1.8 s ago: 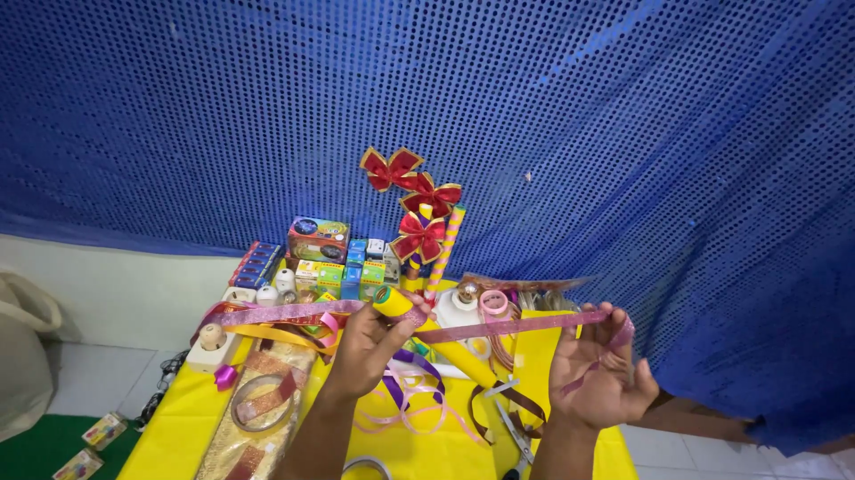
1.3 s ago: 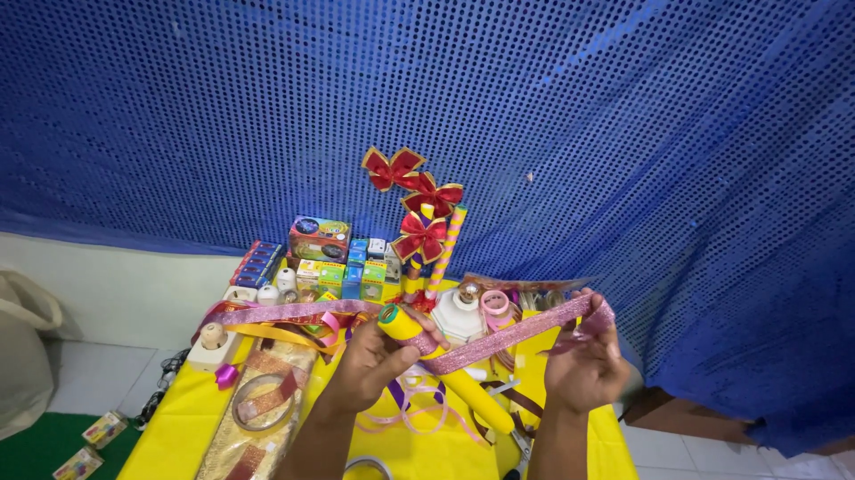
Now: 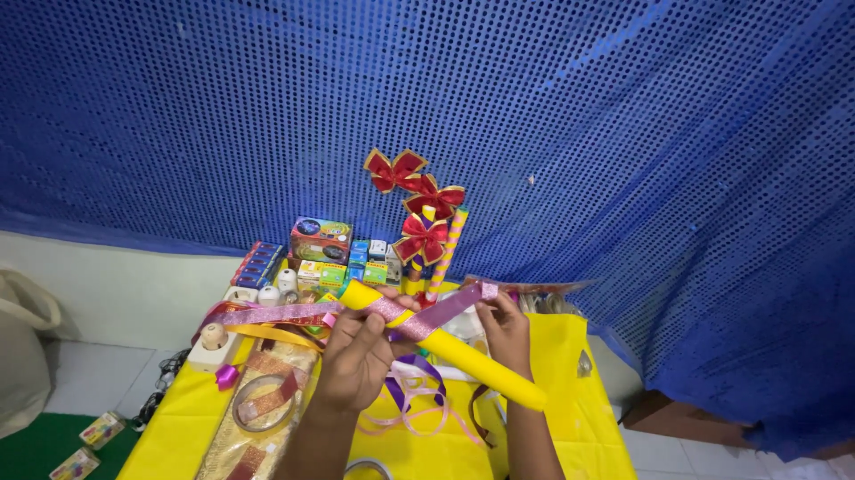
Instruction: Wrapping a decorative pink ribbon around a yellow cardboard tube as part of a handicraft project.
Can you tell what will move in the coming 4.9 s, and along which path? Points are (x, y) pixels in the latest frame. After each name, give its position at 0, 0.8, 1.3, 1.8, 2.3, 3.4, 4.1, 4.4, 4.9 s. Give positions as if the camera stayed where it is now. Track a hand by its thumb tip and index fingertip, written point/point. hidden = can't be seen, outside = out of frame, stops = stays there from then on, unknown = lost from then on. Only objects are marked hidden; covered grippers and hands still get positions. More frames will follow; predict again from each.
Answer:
yellow cardboard tube: (441, 343) (361, 270) (354, 262) (373, 274) (402, 299) (427, 358) (384, 291) (382, 283) (395, 290)
pink glitter ribbon: (438, 313) (384, 326) (408, 337) (450, 339) (478, 323) (461, 346) (413, 320) (422, 330) (449, 331)
left hand: (379, 315)/(393, 293) (293, 280)/(294, 258) (297, 274)/(299, 259) (331, 276)/(326, 257) (380, 286)/(386, 282) (382, 326)/(398, 308) (320, 282)/(329, 263) (322, 278)/(327, 267) (351, 285)/(352, 268)
right hand: (479, 304)/(476, 292) (422, 388)/(455, 387) (480, 413)/(470, 406) (548, 406)/(536, 398) (622, 368)/(598, 341) (522, 304)/(529, 295) (435, 384)/(429, 379) (453, 403)/(445, 391) (508, 382)/(497, 380)

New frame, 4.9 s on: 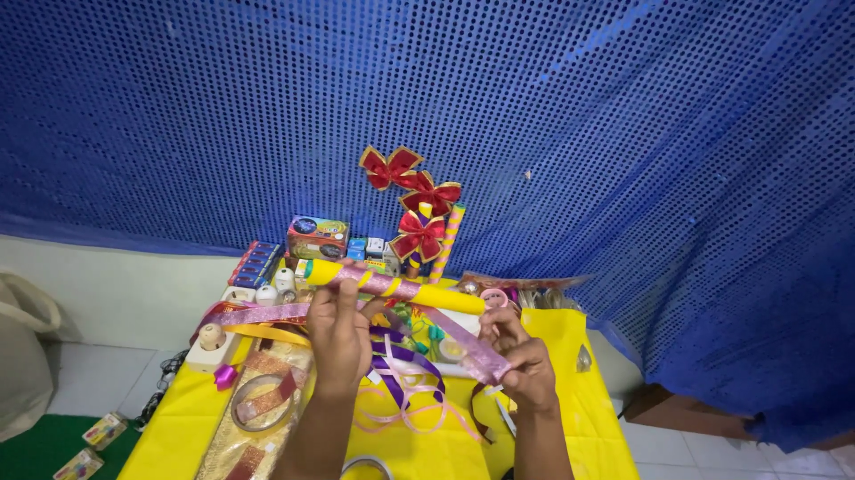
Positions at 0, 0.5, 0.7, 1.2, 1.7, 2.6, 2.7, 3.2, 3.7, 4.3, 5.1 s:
yellow cardboard tube: (393, 287) (416, 298) (410, 292) (395, 286) (415, 301) (426, 310) (417, 305) (391, 283) (389, 282) (408, 298) (401, 295)
pink glitter ribbon: (448, 327) (450, 321) (453, 324) (425, 325) (431, 307) (434, 313) (424, 308) (403, 285) (403, 284) (422, 301) (412, 298)
left hand: (348, 283)/(350, 266) (376, 288)/(377, 271) (361, 282)/(367, 278) (339, 279)/(345, 266) (376, 288)/(381, 280) (371, 298)/(375, 284) (358, 295)/(364, 272) (335, 283)/(337, 265) (336, 282)/(334, 261) (363, 292)/(364, 270) (346, 286)/(351, 268)
right hand: (507, 377)/(496, 376) (536, 359)/(527, 352) (514, 375)/(504, 369) (448, 406)/(446, 408) (524, 353)/(524, 334) (469, 325)/(471, 310) (460, 319)/(466, 304) (450, 337)/(451, 345) (481, 339)/(478, 353) (516, 328)/(498, 323) (502, 363)/(493, 355)

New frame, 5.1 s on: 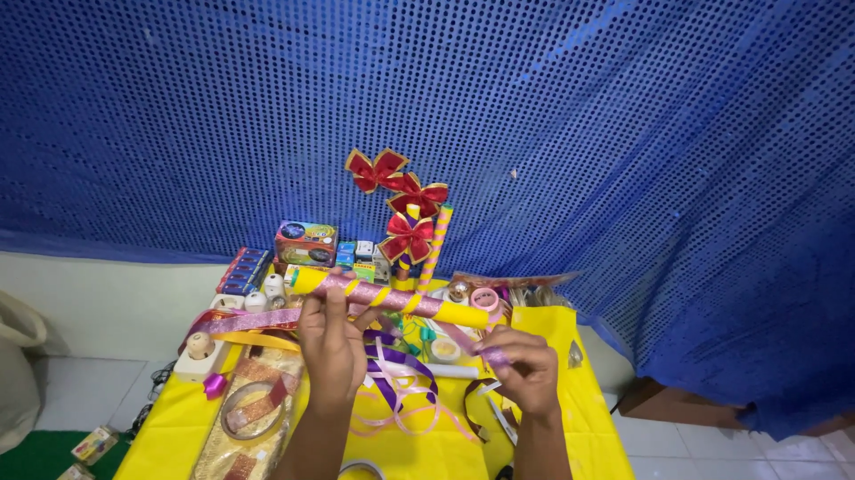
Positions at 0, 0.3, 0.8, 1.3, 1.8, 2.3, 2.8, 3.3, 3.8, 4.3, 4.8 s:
yellow cardboard tube: (390, 299) (386, 299) (389, 304) (404, 314) (403, 314) (415, 328) (404, 323) (395, 338) (390, 457) (387, 476) (393, 465)
pink glitter ribbon: (401, 301) (396, 302) (399, 307) (414, 317) (415, 317) (426, 326) (411, 323) (405, 337) (396, 458) (394, 477) (398, 468)
left hand: (335, 291)/(339, 274) (328, 291)/(336, 284) (334, 293)/(340, 274) (353, 307)/(356, 284) (354, 314)/(356, 288) (357, 337)/(350, 261) (430, 323)/(437, 313) (434, 343)/(452, 328) (423, 466)/(422, 450) outside/(401, 455) outside/(411, 464)
right hand: (492, 363)/(483, 356) (473, 378)/(462, 376) (498, 366)/(488, 355) (495, 337)/(498, 309) (485, 326)/(481, 299) (495, 325)/(498, 299) (473, 333)/(486, 309) (470, 346)/(476, 324) (451, 472)/(455, 450) outside/(449, 468) outside/(446, 478)

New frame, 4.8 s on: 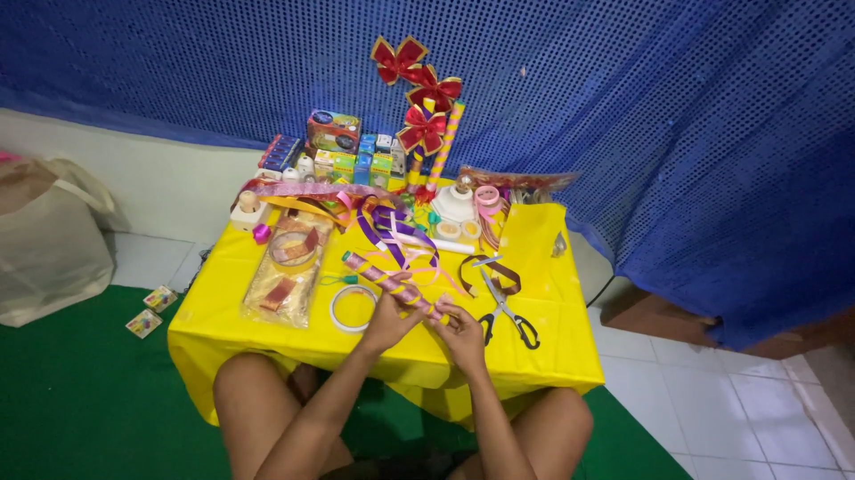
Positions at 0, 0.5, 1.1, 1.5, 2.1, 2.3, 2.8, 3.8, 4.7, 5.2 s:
yellow cardboard tube: (398, 289) (387, 297) (385, 301) (385, 303) (391, 304) (386, 304) (383, 308) (394, 306) (395, 274) (410, 273)
pink glitter ribbon: (402, 292) (392, 298) (390, 303) (390, 305) (394, 306) (390, 306) (388, 310) (397, 308) (397, 274) (412, 271)
left hand: (428, 311)/(412, 287) (426, 314)/(403, 278) (424, 318)/(404, 278) (424, 320)/(409, 282) (430, 323)/(416, 291) (426, 319)/(412, 295) (423, 322)/(411, 298) (433, 322)/(427, 297) (358, 319)/(360, 305) (357, 309)/(352, 288)
right hand: (430, 321)/(438, 306) (429, 324)/(436, 304) (429, 323)/(436, 304) (428, 323)/(436, 301) (433, 321)/(443, 300) (430, 326)/(440, 303) (437, 318)/(439, 306) (448, 310)/(441, 301) (441, 300)/(440, 296) (454, 305)/(452, 300)

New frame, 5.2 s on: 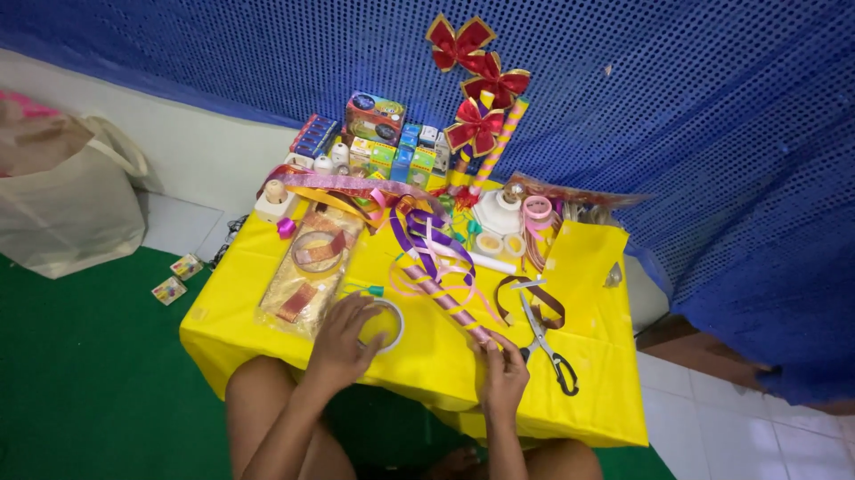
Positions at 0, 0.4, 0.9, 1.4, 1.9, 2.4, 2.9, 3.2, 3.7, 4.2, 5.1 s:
yellow cardboard tube: (446, 304) (465, 296) (457, 301) (427, 301) (420, 303) stops
pink glitter ribbon: (449, 307) (467, 298) (460, 304) (430, 303) (422, 304) stops
white tape roll: (379, 325) (379, 325) (379, 325) (379, 325) (379, 325) (378, 321) (436, 337) (445, 333) (435, 333) (580, 339) (606, 355)
left hand: (381, 335)/(379, 310) (384, 288)/(389, 290) (385, 285)/(395, 271) (381, 324)/(382, 305) (378, 321)/(381, 312) (394, 346)/(394, 340) (407, 327)/(416, 332) (427, 353)/(429, 320) (410, 336)/(417, 313) (426, 349)/(432, 338) (418, 350)/(426, 342)
right hand: (490, 342)/(488, 335) (503, 343)/(503, 336) (497, 344)/(496, 336) (469, 327)/(466, 320) (460, 332)/(458, 321) (471, 334)/(474, 322) (453, 346)/(451, 332) (466, 341)/(459, 329) (448, 346)/(450, 328) (591, 350)/(590, 343) (529, 295)/(527, 293)

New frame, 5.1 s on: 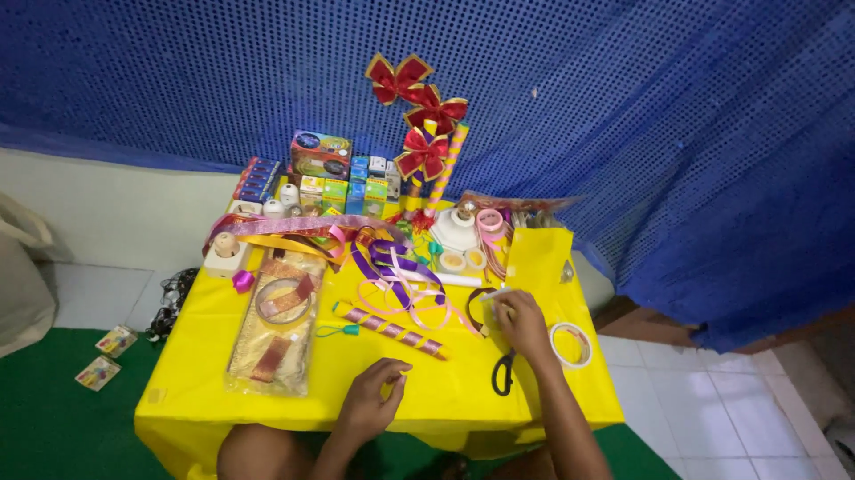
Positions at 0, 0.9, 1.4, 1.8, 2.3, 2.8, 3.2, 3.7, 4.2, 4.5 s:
yellow tape roll: (282, 300) (282, 300) (282, 300) (282, 300) (282, 300) (282, 300) (283, 294) (260, 273) (450, 387) (468, 405)
small silver-blue cutter: (496, 293) hidden hidden hidden hidden (485, 329) stops
left hand: (404, 380)/(410, 370) (403, 382)/(409, 374) (403, 382)/(408, 374) (401, 381)/(407, 375) (404, 382)/(408, 377) (374, 377)/(383, 378) (295, 321)/(293, 311) (288, 305)/(289, 298) (444, 405)/(451, 388) (459, 445)/(457, 399)
right hand: (497, 304)/(496, 303) (491, 294)/(486, 292) (493, 297)/(486, 294) (497, 297)/(491, 291) (493, 321)/(493, 324) (477, 353)/(467, 352) (447, 391)/(439, 379) (453, 390)/(446, 376) (459, 393)/(460, 344) (493, 405)/(476, 383)

